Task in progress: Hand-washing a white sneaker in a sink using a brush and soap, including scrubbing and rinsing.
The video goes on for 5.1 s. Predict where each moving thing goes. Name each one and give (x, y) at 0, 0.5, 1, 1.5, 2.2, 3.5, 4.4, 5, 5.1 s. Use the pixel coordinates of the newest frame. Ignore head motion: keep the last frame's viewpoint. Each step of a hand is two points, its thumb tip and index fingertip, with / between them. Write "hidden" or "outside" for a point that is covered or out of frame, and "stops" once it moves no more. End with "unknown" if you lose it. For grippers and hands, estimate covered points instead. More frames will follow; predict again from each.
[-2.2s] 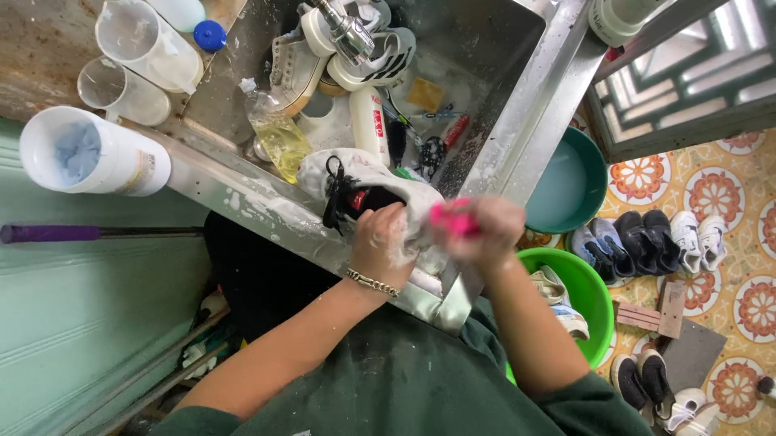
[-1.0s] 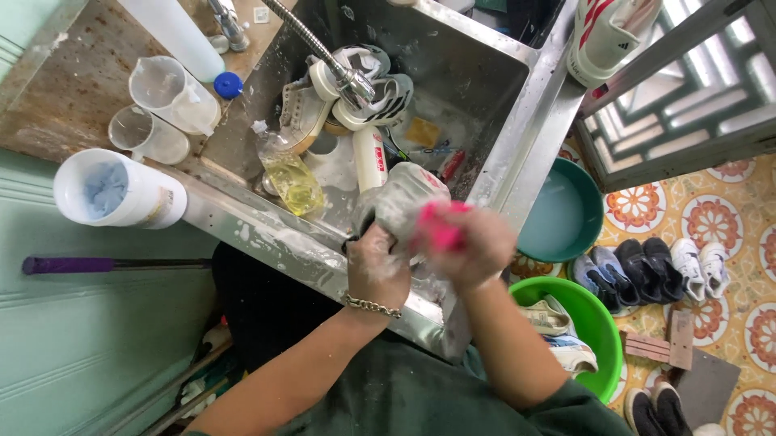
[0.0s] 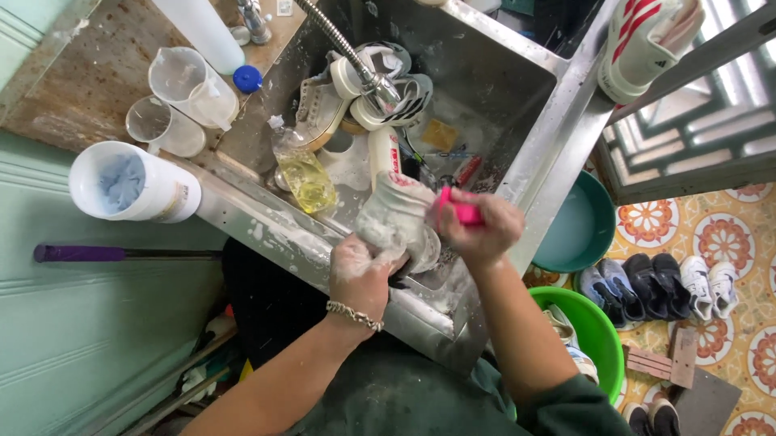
white sneaker with red swoosh and black laces: (398, 220) (382, 196) (401, 180) (404, 185) (392, 172) (387, 165) (351, 202) (362, 215) (362, 219)
pink scrub brush: (456, 211) (420, 169) (422, 151) (425, 132) (425, 132) (425, 132) (422, 150) (404, 250) (401, 254)
left hand: (417, 242)/(407, 235) (351, 167)/(347, 167) (332, 71)/(315, 56) (321, 48)/(325, 49) (371, 140)/(375, 149) (389, 147)/(374, 139) (375, 175)/(365, 163) (381, 179)/(384, 172) (381, 186)/(383, 183)
right hand: (440, 207)/(454, 200) (417, 154)/(407, 131) (390, 159)/(405, 136) (401, 166)/(400, 154) (385, 146)/(398, 129) (402, 154)/(397, 142) (417, 162)/(439, 158) (403, 265)/(415, 252) (406, 269)/(414, 259)

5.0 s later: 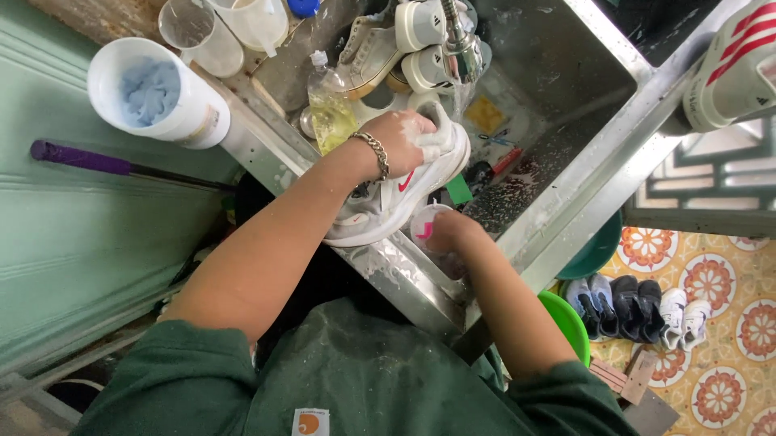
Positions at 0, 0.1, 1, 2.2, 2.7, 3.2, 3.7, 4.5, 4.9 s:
white sneaker with red swoosh and black laces: (406, 188) (406, 193) (388, 218) (387, 218) (375, 223) (376, 235) stops
pink scrub brush: (427, 229) (421, 231) (449, 209) (435, 233) (438, 231) (476, 206) (474, 208) (474, 224) (476, 209)
left hand: (438, 155)/(440, 147) (438, 162)/(437, 159) (442, 170)/(426, 175) (440, 175)/(437, 181) (434, 183)/(428, 189) (429, 199)/(425, 201) (430, 202)/(424, 205) (428, 202)/(426, 203) (422, 205)/(415, 209)
right hand: (422, 244)/(435, 232) (422, 248)/(432, 239) (431, 222)/(446, 202) (411, 250)/(426, 230) (419, 245)/(435, 231) (456, 221)/(474, 205) (453, 222)/(469, 207) (459, 240)/(468, 224) (457, 225)/(471, 214)

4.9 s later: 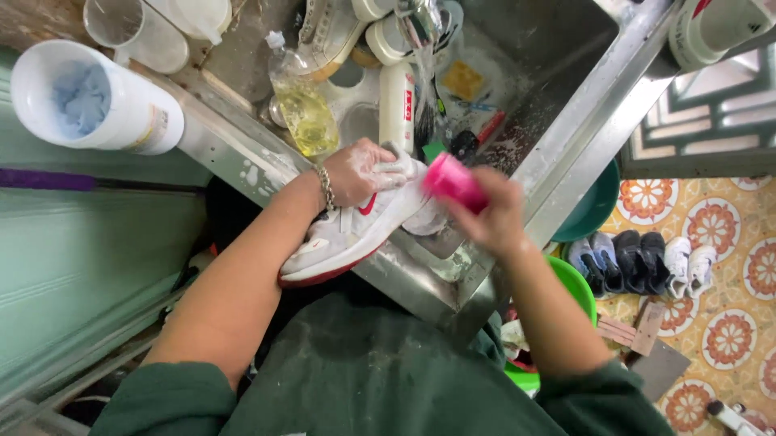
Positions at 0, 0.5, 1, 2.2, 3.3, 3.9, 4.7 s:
white sneaker with red swoosh and black laces: (356, 224) (393, 126) (408, 105) (369, 166) (371, 184) (366, 186) (377, 201)
pink scrub brush: (453, 183) (478, 145) (412, 188) (456, 179) (493, 208) (475, 219) (516, 193)
left hand: (398, 185)/(391, 190) (412, 79)/(403, 74) (425, 82)/(419, 70) (366, 168)/(353, 146) (462, 155)/(454, 156) (467, 179)/(470, 166) (474, 184)/(463, 192)
right hand: (437, 202)/(451, 189) (460, 152)/(486, 138) (404, 205)/(423, 187) (432, 189)/(456, 160) (465, 219)/(487, 194) (457, 231)/(472, 207) (494, 202)/(516, 184)

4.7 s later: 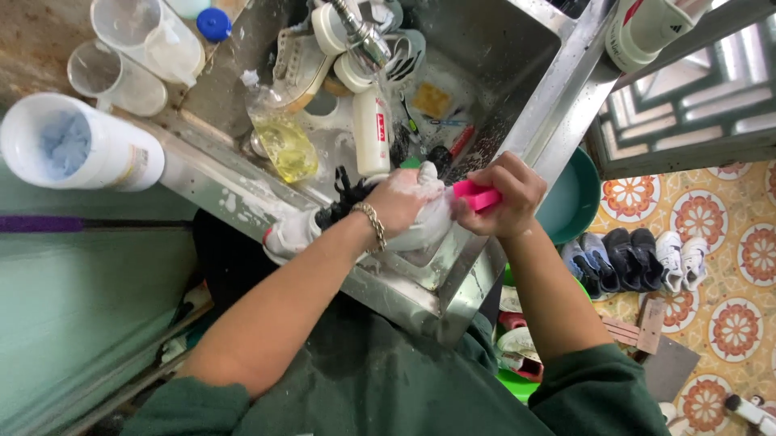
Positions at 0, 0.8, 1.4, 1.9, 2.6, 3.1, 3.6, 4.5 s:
white sneaker with red swoosh and black laces: (352, 218) (341, 216) (358, 196) (312, 210) (363, 232) (374, 238) (385, 221) (378, 237)
pink scrub brush: (474, 196) (471, 201) (426, 191) (402, 236) (399, 215) (402, 232) (387, 251) (418, 223)
left hand: (440, 193)/(432, 202) (432, 190)/(423, 218) (351, 235)/(346, 232) (316, 275)/(318, 242) (374, 282)/(378, 228) (382, 284)/(390, 246) (390, 288)/(387, 254) (383, 277)/(381, 257)
right hand: (454, 206)/(474, 189) (456, 205)/(468, 191) (417, 141)/(422, 164) (387, 254)/(404, 245) (377, 234)/(395, 213) (388, 255)/(399, 232) (366, 276)/(377, 255) (404, 241)/(416, 229)

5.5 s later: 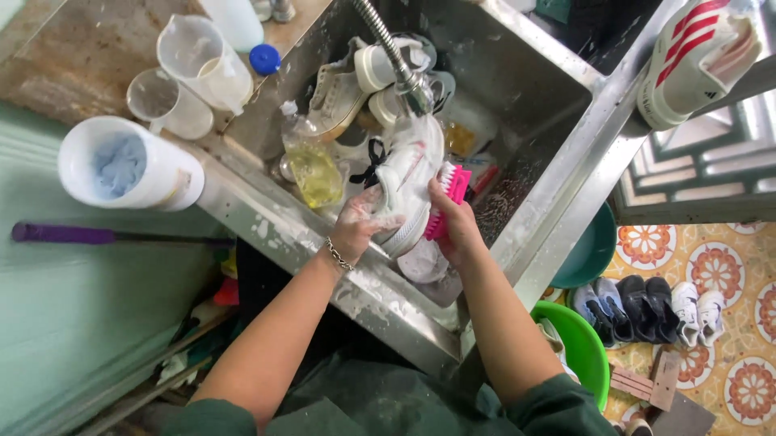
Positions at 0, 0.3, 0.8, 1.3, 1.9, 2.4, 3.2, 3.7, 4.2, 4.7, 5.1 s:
white sneaker with red swoosh and black laces: (406, 182) (414, 161) (410, 139) (421, 136) (446, 128) (445, 123) (447, 125) (460, 118) (433, 148) (406, 159) (400, 161)
pink scrub brush: (447, 200) (459, 179) (458, 152) (463, 155) (490, 150) (487, 139) (486, 140) (501, 140) (499, 141) (488, 133) (479, 136)
left hand: (414, 219)/(404, 185) (419, 202)/(411, 174) (392, 151)/(387, 150) (389, 151)/(390, 135) (412, 132)/(417, 133) (429, 135)/(424, 149) (456, 112)/(398, 103) (456, 132)/(441, 126) (431, 196)/(397, 201) (412, 215)/(383, 223) (352, 151)/(377, 158)
right hand: (427, 178)/(424, 194) (428, 170)/(436, 166) (420, 149)/(435, 136) (426, 154)/(439, 138) (459, 142)/(470, 135) (457, 125)/(467, 126) (457, 128)/(466, 129) (473, 128)/(482, 128) (478, 123)/(482, 125) (454, 140)/(469, 127) (445, 143)/(461, 126)

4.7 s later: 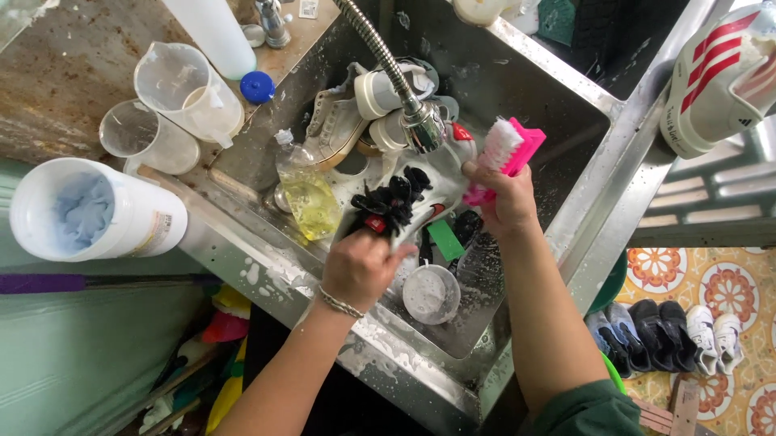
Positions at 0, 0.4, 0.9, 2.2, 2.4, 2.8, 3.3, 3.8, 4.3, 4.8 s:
white sneaker with red swoosh and black laces: (412, 188) (406, 191) (409, 191) (423, 182) (442, 196) (454, 221) (432, 325) (437, 320) (421, 306) (416, 307)
pink scrub brush: (503, 159) (493, 163) (487, 176) (509, 174) (519, 195) (542, 241) (545, 280) (547, 293) (545, 305) (533, 313)
left hand: (420, 250)/(388, 259) (353, 182)/(380, 188) (379, 188)/(394, 187) (429, 178)/(430, 179) (421, 183)/(430, 187) (422, 220)/(427, 200) (534, 338)/(500, 342) (508, 340)/(501, 330) (473, 339)/(478, 325) (472, 338)/(466, 333)
right hand: (465, 167)/(482, 153) (456, 170)/(473, 151) (457, 179)/(468, 162) (474, 166)/(488, 162) (485, 188)/(501, 185) (516, 231)/(529, 226) (520, 295)/(545, 272) (525, 303)/(547, 296) (522, 318)/(542, 306) (519, 326)/(537, 322)

